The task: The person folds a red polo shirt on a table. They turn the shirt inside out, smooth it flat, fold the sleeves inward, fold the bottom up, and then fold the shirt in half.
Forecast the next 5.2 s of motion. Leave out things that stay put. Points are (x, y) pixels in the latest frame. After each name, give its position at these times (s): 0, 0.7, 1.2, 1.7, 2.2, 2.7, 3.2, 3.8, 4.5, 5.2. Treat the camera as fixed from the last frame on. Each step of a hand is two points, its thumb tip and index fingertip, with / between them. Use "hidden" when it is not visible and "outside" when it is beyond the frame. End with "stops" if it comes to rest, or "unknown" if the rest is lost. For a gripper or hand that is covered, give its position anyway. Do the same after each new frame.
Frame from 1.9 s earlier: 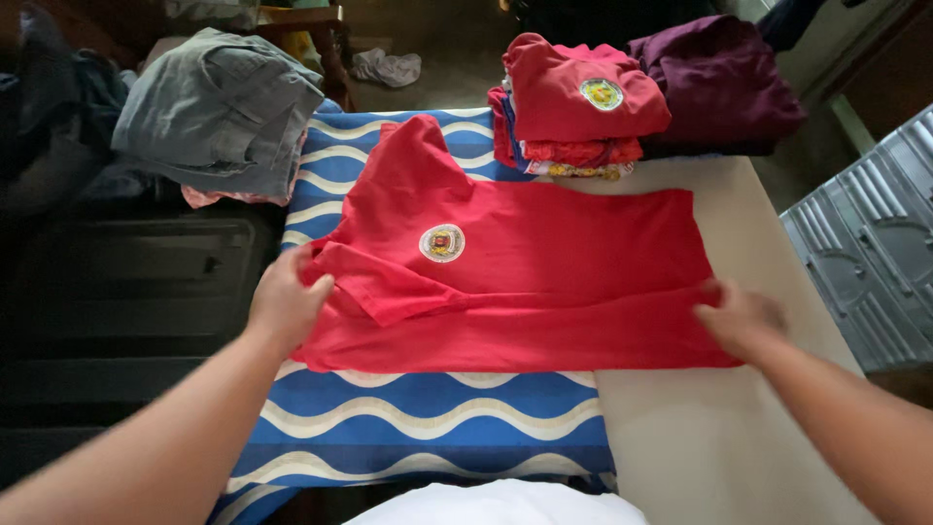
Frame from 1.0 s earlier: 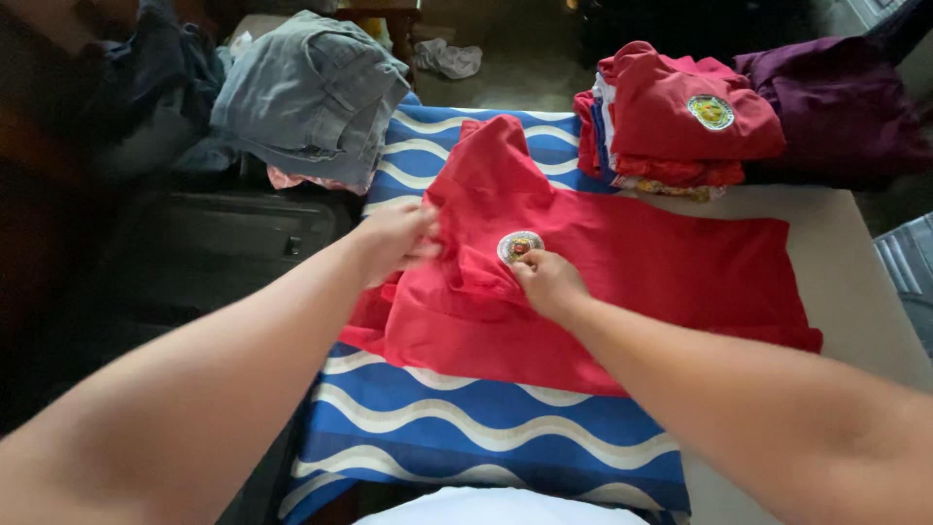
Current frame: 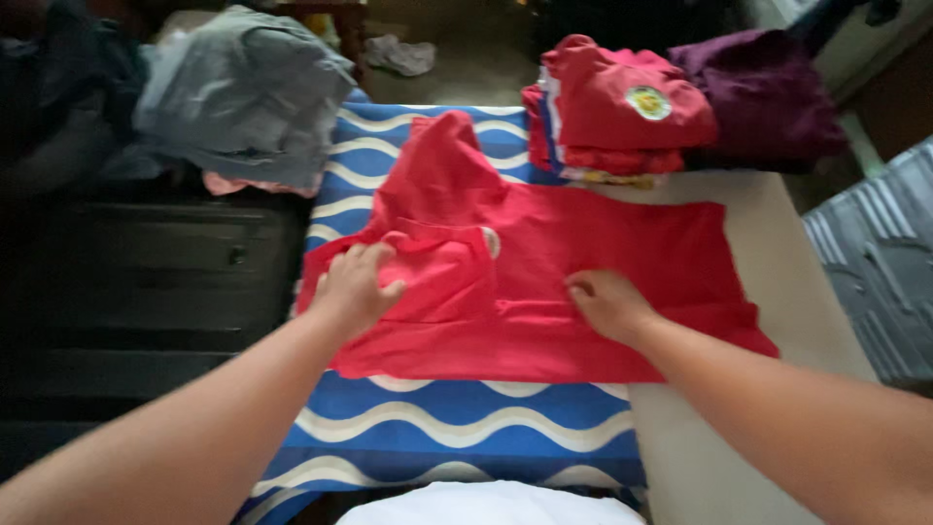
left hand: (403, 287)/(388, 249) (534, 304)/(532, 303) (531, 296)/(515, 296) (529, 290)/(515, 288) (520, 310)/(518, 293) (509, 308)/(512, 296) (511, 308)/(512, 293) (392, 257)/(378, 250) (390, 268)/(382, 264) (376, 249)/(390, 239)
right hand: (571, 288)/(567, 281) (735, 308)/(751, 310) (750, 315)/(749, 317) (746, 338)/(750, 336) (746, 391)/(754, 382) (800, 353)/(804, 347) (777, 358)/(775, 355) (657, 296)/(655, 283) (480, 261)/(488, 255) (475, 248)/(481, 244)

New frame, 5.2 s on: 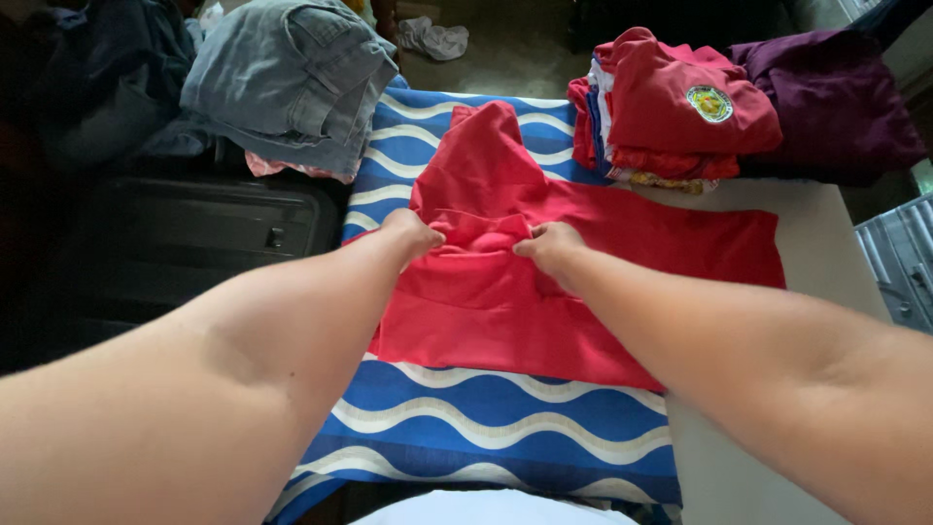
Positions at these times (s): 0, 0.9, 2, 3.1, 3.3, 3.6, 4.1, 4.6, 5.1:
red polo shirt with round crest: (566, 274) (573, 276) (583, 287) (571, 283) (566, 281) (576, 280) (568, 279) (571, 280) (577, 282)
left hand: (409, 240)/(423, 231) (456, 216)/(438, 202) (433, 370)/(426, 345) (517, 292)/(514, 279) (520, 302)/(522, 268) (514, 327)/(525, 283) (516, 329)/(536, 291) (513, 326)/(533, 290) (481, 364)/(496, 314)
right hand: (513, 247)/(519, 243) (521, 229)/(524, 233) (522, 355)/(517, 328) (635, 308)/(636, 305) (674, 318)/(650, 310) (751, 339)/(723, 303) (787, 335)/(792, 336) (801, 323)/(803, 323) (792, 418)/(802, 425)

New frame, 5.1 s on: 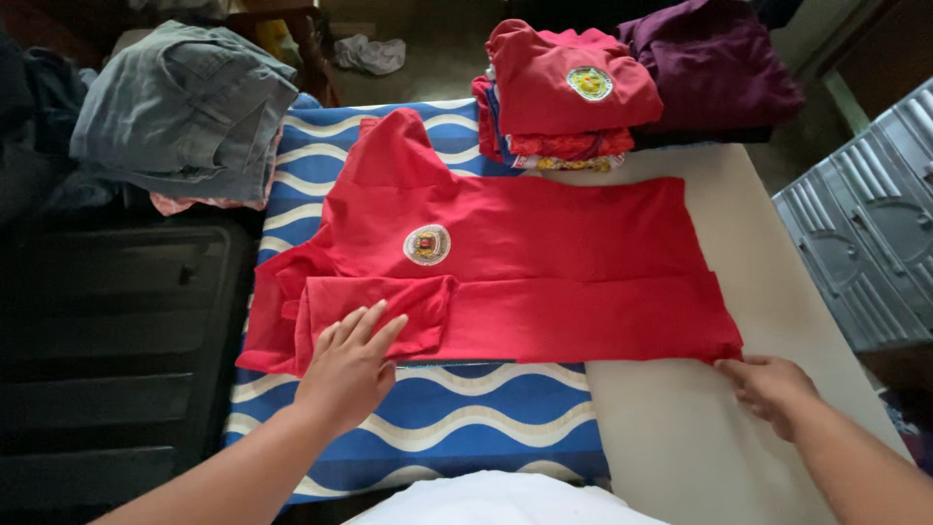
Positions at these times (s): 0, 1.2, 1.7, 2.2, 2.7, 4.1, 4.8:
red polo shirt with round crest: (487, 270) (488, 269) (491, 272) (491, 271) (494, 320) (498, 330) (499, 332)
left hand: (390, 365)/(400, 313) (378, 370)/(382, 329) (310, 337)/(234, 360) (325, 350)/(262, 352) (319, 417)/(266, 404) (360, 173)/(351, 182) (356, 186)/(348, 154)
right hand: (717, 365)/(729, 370) (723, 328)/(740, 324) (724, 325)/(735, 323) (728, 321)/(720, 324) (770, 357)/(768, 375) (425, 202)/(436, 208) (409, 225)/(404, 221)

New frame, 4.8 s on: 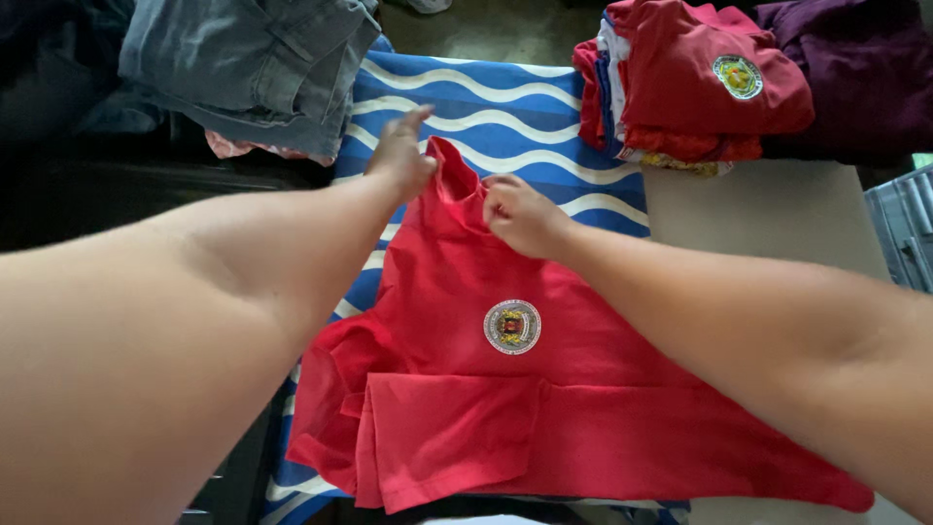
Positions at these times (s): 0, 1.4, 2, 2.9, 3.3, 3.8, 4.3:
red polo shirt with round crest: (576, 357) (582, 353) (573, 364) (563, 356) (563, 349) (572, 352) (591, 397)
left hand: (433, 161)/(429, 121) (441, 123)/(430, 92) (459, 277)/(464, 229) (430, 207)/(394, 204) (431, 225)/(412, 219) (430, 226)/(430, 222) (421, 346)/(419, 340)
right hand: (492, 220)/(488, 214) (540, 155)/(530, 128) (648, 259)/(634, 226) (769, 285)/(792, 266) (786, 272)/(786, 277) (811, 288)/(821, 275) (865, 368)/(857, 360)

